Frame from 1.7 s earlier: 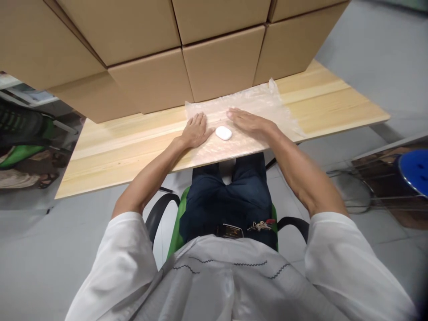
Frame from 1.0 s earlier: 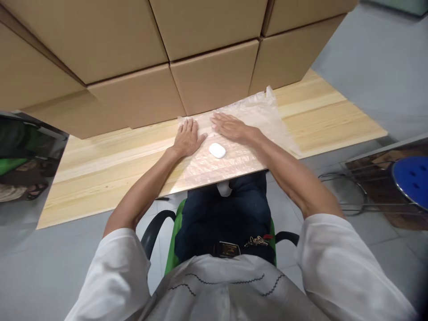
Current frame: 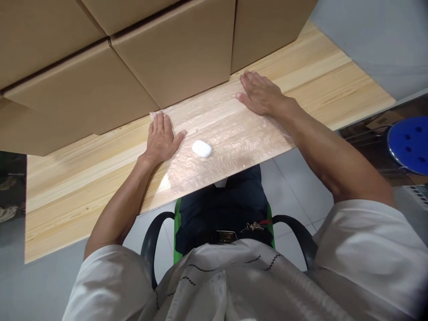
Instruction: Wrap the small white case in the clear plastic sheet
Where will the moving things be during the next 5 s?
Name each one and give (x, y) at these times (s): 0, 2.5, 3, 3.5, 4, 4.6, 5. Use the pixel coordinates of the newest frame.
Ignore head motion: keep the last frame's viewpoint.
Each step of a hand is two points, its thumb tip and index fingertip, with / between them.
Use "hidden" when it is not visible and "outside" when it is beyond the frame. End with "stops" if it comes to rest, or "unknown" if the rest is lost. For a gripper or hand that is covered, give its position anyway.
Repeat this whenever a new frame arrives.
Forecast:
clear plastic sheet: (218, 141) (228, 131) (228, 131) (228, 131) (228, 131) (228, 131) (223, 135)
green chair with black armrests: (224, 237) (233, 245) (238, 262) (227, 253) (222, 269) stops
left hand: (185, 130)/(168, 114) (160, 242)/(152, 231) (159, 246)/(149, 237) (160, 230)/(149, 222) (173, 207)/(161, 189) (194, 181)/(189, 160) (192, 182)/(182, 162)

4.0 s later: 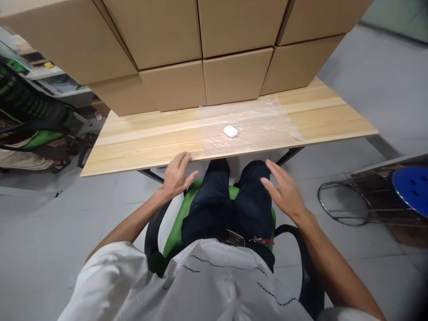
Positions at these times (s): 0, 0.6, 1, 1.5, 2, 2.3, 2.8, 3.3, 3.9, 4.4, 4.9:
left hand: (195, 171)/(191, 156) (215, 160)/(216, 143) (214, 159)/(210, 144) (211, 159)/(210, 143) (214, 159)/(210, 143) (213, 159)/(209, 143) (213, 155)/(209, 143) (224, 133)/(216, 125) (218, 137)/(212, 127) (216, 139)/(210, 129) (220, 124)/(218, 117)
right hand: (262, 180)/(261, 161) (239, 159)/(238, 146) (258, 148)/(258, 138) (209, 155)/(209, 142) (253, 145)/(253, 134) (270, 141)/(273, 132) (279, 138)/(275, 134) (229, 128)/(225, 124) (254, 129)/(259, 119) (269, 125)/(277, 122) (221, 114)/(215, 118)

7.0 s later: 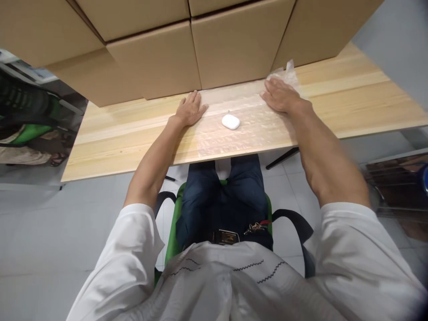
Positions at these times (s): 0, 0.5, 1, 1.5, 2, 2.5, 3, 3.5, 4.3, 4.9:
small white case: (231, 121) (231, 121) (229, 123) (215, 130) (221, 130) (221, 130) (223, 129) (236, 139) (247, 143) (240, 141)
clear plastic sheet: (245, 117) (250, 117) (250, 117) (253, 119) (256, 119) (260, 119) (260, 121) (268, 120) (275, 120) (274, 119)
left hand: (206, 106)/(202, 93) (194, 117)/(194, 109) (196, 130)/(200, 120) (205, 154)/(206, 139) (207, 153)/(211, 141) (206, 141)/(210, 138) (203, 148)/(208, 138) (219, 153)/(228, 129) (243, 141)/(246, 141) (250, 139)/(249, 138)
right hand: (260, 89)/(265, 83) (250, 108)/(248, 98) (226, 128)/(223, 116) (211, 133)/(208, 122) (219, 130)/(217, 122) (221, 130)/(218, 122) (211, 164)/(202, 151) (240, 162)/(229, 157) (260, 152)/(254, 150) (237, 154)/(229, 144)

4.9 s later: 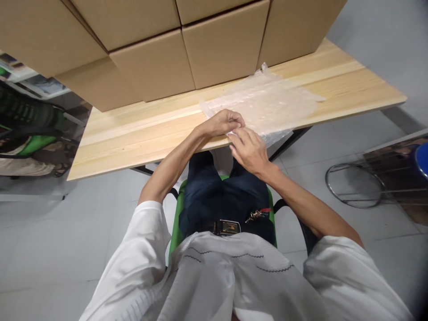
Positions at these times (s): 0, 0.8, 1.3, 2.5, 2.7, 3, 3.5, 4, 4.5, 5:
small white case: (233, 133) (220, 139) (219, 142) (237, 129) (238, 128) (243, 130) (245, 131) (244, 128) (247, 125) (246, 124)
clear plastic sheet: (261, 107) (247, 109) (235, 112) (245, 107) stops
left hand: (242, 129)/(241, 129) (225, 133)/(225, 131) (219, 139)/(221, 138) (214, 125)/(217, 122) (219, 121)/(220, 114) (243, 137)/(245, 127) (241, 138)/(245, 126) (242, 135)/(245, 130) (250, 128)/(244, 128) (244, 123)/(233, 130)
right hand: (232, 145)/(224, 136) (227, 144)/(214, 139) (224, 146)/(213, 143) (249, 137)/(239, 128) (246, 135)/(237, 125) (251, 129)/(240, 127) (246, 140)/(244, 126) (254, 131)/(246, 132) (259, 123)/(254, 132) (277, 110)/(273, 118)

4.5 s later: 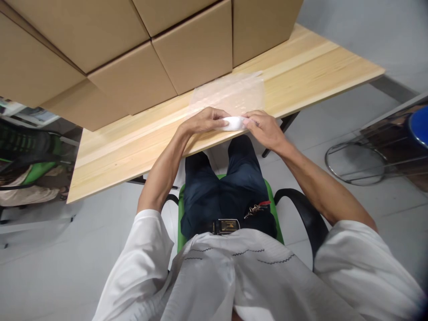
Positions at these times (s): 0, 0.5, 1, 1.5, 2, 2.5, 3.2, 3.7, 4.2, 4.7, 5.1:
small white case: (232, 123) (232, 122) (226, 124) (224, 123) (224, 123) (230, 128) (233, 122) (232, 122) (232, 122) stops
left hand: (233, 125)/(230, 126) (228, 121)/(219, 129) unknown
right hand: (241, 120)/(240, 128) (257, 104)/(257, 112) (227, 130)/(217, 123) (228, 131)/(219, 124) (230, 129)/(221, 120) (229, 130)/(222, 116) (236, 135)/(237, 116) (236, 134)/(236, 116) (234, 135)/(237, 116) (240, 137)/(240, 116) (243, 138)/(240, 115)

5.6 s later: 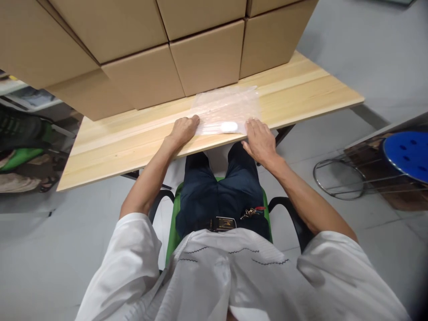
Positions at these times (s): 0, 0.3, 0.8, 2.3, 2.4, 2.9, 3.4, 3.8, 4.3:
small white case: (229, 127) (228, 127) (230, 126) (232, 117) (227, 119) (231, 117) (234, 116) stops
left hand: (196, 122)/(195, 122) (189, 121)/(188, 123) (212, 126)/(211, 114) (226, 114)/(225, 121) (225, 113)/(223, 121) (228, 119)/(227, 120) (226, 112)/(226, 119) (225, 110)/(222, 115) (223, 110)/(218, 108)
right hand: (244, 143)/(243, 121) (243, 144)/(243, 121) (234, 141)/(234, 119) (235, 115)/(235, 108) (224, 123)/(223, 114) (225, 119)/(225, 115) (236, 107)/(241, 112) (247, 109)/(250, 113) (255, 109)/(255, 110)

